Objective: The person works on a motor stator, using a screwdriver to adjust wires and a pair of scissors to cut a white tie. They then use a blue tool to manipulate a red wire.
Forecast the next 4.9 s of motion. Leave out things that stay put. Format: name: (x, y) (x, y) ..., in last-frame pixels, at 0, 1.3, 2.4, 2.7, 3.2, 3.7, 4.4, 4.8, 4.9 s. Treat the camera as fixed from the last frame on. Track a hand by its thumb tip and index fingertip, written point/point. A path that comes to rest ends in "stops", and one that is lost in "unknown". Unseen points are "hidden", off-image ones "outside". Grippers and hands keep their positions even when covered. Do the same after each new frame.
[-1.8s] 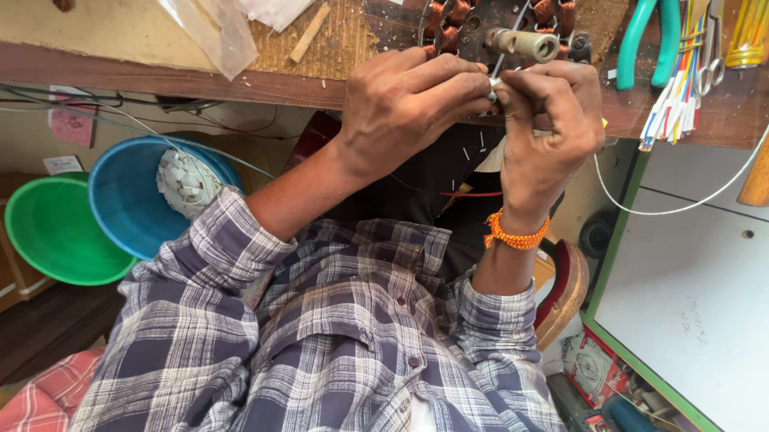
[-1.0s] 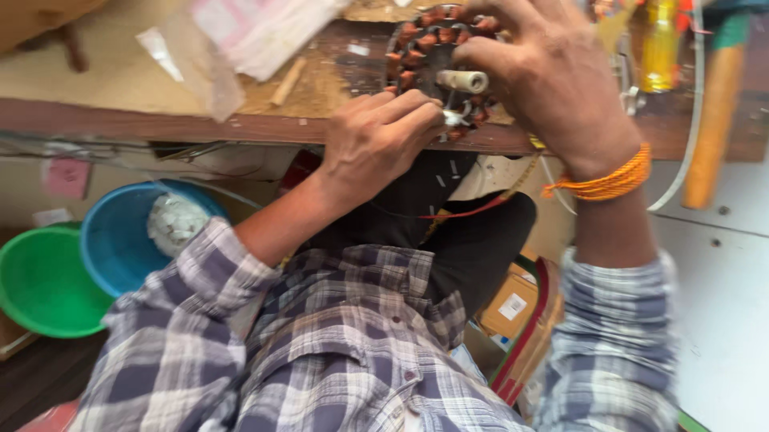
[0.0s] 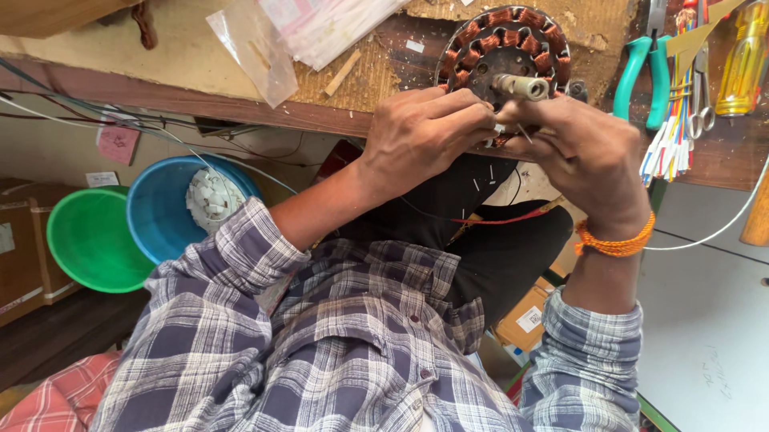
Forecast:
white cable tie: (517, 126) (507, 123) (495, 119) (513, 113) (513, 106) (513, 122) (528, 105) stops
left hand: (490, 136)/(486, 115) (487, 140)/(480, 126) (486, 134)/(485, 122) (486, 135)/(485, 128) (493, 134)/(490, 122) (488, 133)/(491, 123) (486, 144)/(489, 124) (429, 82)/(436, 73) (364, 54)/(370, 43)
right hand: (513, 133)/(523, 103) (514, 107)/(513, 93) (498, 132)/(497, 129) (523, 88)/(539, 95) (533, 75)/(548, 87) (500, 136)/(526, 105) (563, 102)/(590, 90) (682, 241)/(671, 245) (636, 274)/(626, 275)

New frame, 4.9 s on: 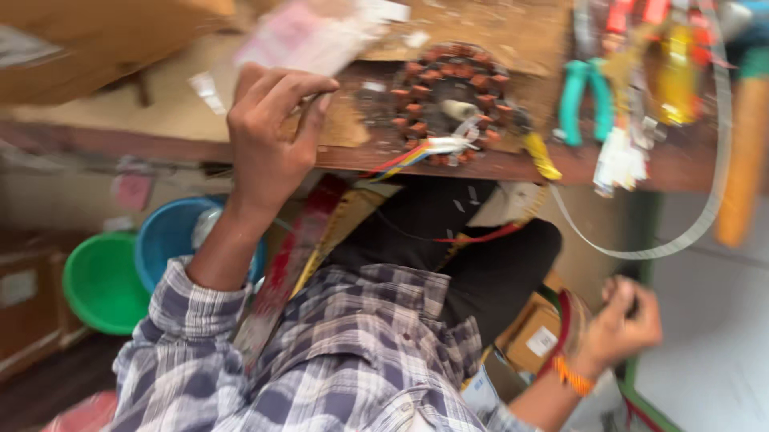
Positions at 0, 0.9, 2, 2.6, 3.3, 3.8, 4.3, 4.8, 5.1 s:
white cable tie: hidden hidden hidden (256, 151) (461, 250) (455, 200) (441, 175) (439, 175) (436, 169)
clear plastic bag of cable ties: (303, 42) (292, 75) (282, 52) (271, 81) stops
left hand: (324, 96)/(327, 86) (237, 97)/(233, 84) (248, 95)/(237, 87) (238, 157)/(219, 152) (455, 240)/(453, 205) (432, 156)/(434, 129) stops
right hand: (626, 284)/(618, 286) (609, 281)/(603, 277) (587, 275)/(580, 272) (609, 281)/(594, 279) (474, 240)/(494, 233) (455, 246)/(470, 248) (434, 213)/(443, 212) (441, 215)/(445, 209) (433, 206)/(437, 197)

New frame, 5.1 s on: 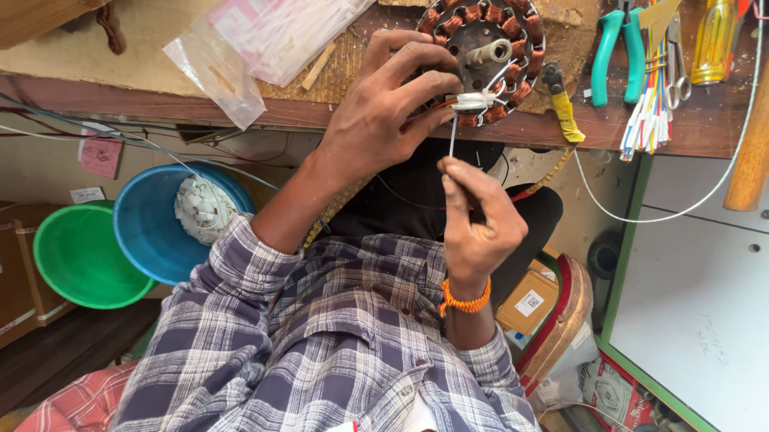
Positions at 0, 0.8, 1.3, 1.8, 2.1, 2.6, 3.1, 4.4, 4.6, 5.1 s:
white cable tie: (453, 134) (461, 66) (463, 55) (467, 59) (474, 70) (480, 124) (470, 133) (469, 122) (473, 111) (487, 105)
left hand: (450, 118)/(456, 84) (467, 114)/(463, 89) (468, 116)/(465, 91) (467, 112)/(464, 97) (466, 111)/(462, 101) (462, 129)/(463, 116) (458, 130)/(459, 120) (461, 126)/(455, 114) (460, 120)/(456, 98) (471, 125)/(470, 78)
right hand: (448, 175)/(454, 166) (472, 105)/(484, 88) (522, 17)/(512, 14) (479, 42)/(473, 38) (492, 56)/(497, 47) (507, 113)/(512, 103) (474, 122)/(471, 121) (484, 134)/(471, 129) (474, 133)/(471, 126) (490, 102)/(503, 94)

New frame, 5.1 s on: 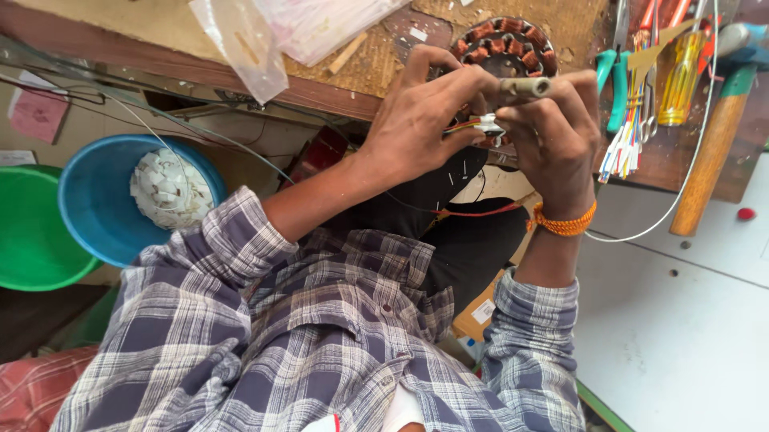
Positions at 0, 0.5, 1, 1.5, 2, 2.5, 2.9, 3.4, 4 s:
white cable tie: (495, 118) (535, 72) (537, 74) (533, 83) (529, 91) (500, 103) (509, 118) (518, 121) (511, 117)
left hand: (476, 134)/(486, 91) (496, 120)/(508, 67) (503, 118)/(513, 84) (496, 112)/(498, 87) (477, 112)/(480, 101) (481, 113)/(474, 100) (488, 116)/(488, 111) (477, 120)/(480, 112) (476, 127)/(474, 121)
right hand: (496, 115)/(512, 109) (524, 102)/(531, 100) (511, 95)/(521, 94) (513, 97)/(524, 93) (507, 92)/(531, 86) (484, 103)/(505, 95) (539, 93)/(520, 100) (567, 124)/(554, 119) (503, 122)/(518, 106)

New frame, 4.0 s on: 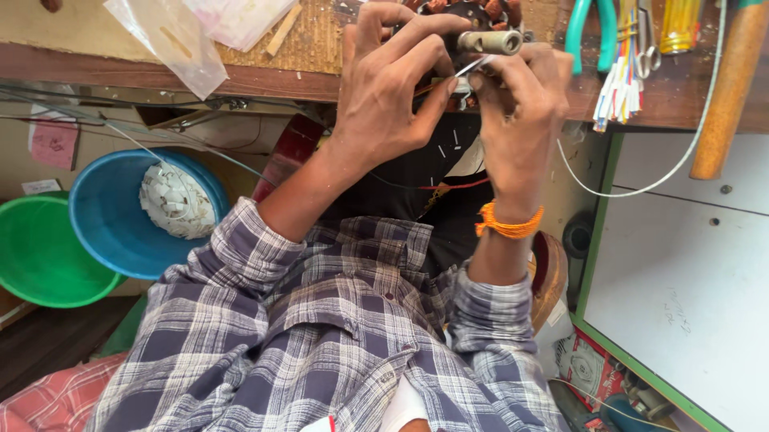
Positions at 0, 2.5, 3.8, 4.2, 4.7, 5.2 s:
motor stator with copper coils: (463, 42) hidden (462, 12) (462, 11) (461, 16) (452, 13)
white cable tie: (470, 67) (467, 34) (467, 34) (467, 34) (466, 42) (454, 62)
metal scissors: (648, 36) hidden (525, 239) (447, 147) (436, 135) (432, 142)
right hand: (471, 76)/(485, 55) (570, 173)/(565, 152) (535, 245)/(521, 234) (446, 169)/(429, 145) (437, 163)/(434, 130) (435, 170)/(436, 129)

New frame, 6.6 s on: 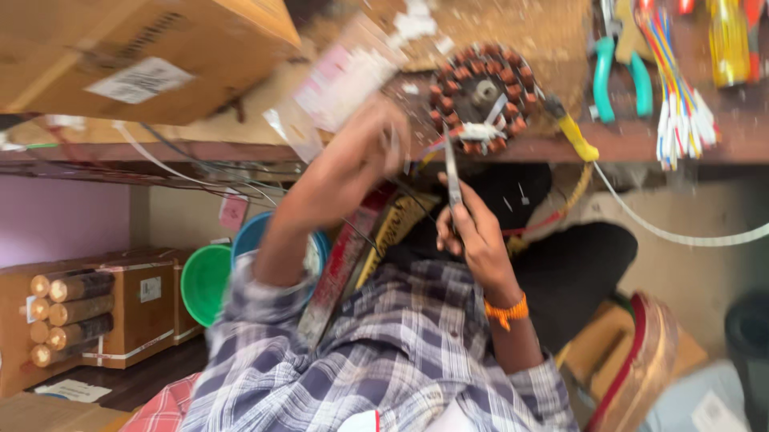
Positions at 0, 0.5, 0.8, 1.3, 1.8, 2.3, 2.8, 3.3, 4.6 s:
metal scissors: (453, 186) (531, 208) (535, 198) (486, 217) (470, 199) (480, 190) (479, 195) (467, 195) (473, 191)
right hand: (458, 208)/(445, 179) (526, 224)/(515, 193) (547, 214)/(524, 184) (487, 232)/(476, 206) (473, 214)/(467, 190) (484, 207)/(477, 179) (480, 208)/(473, 179) (469, 212)/(460, 182) (475, 210)/(464, 182)

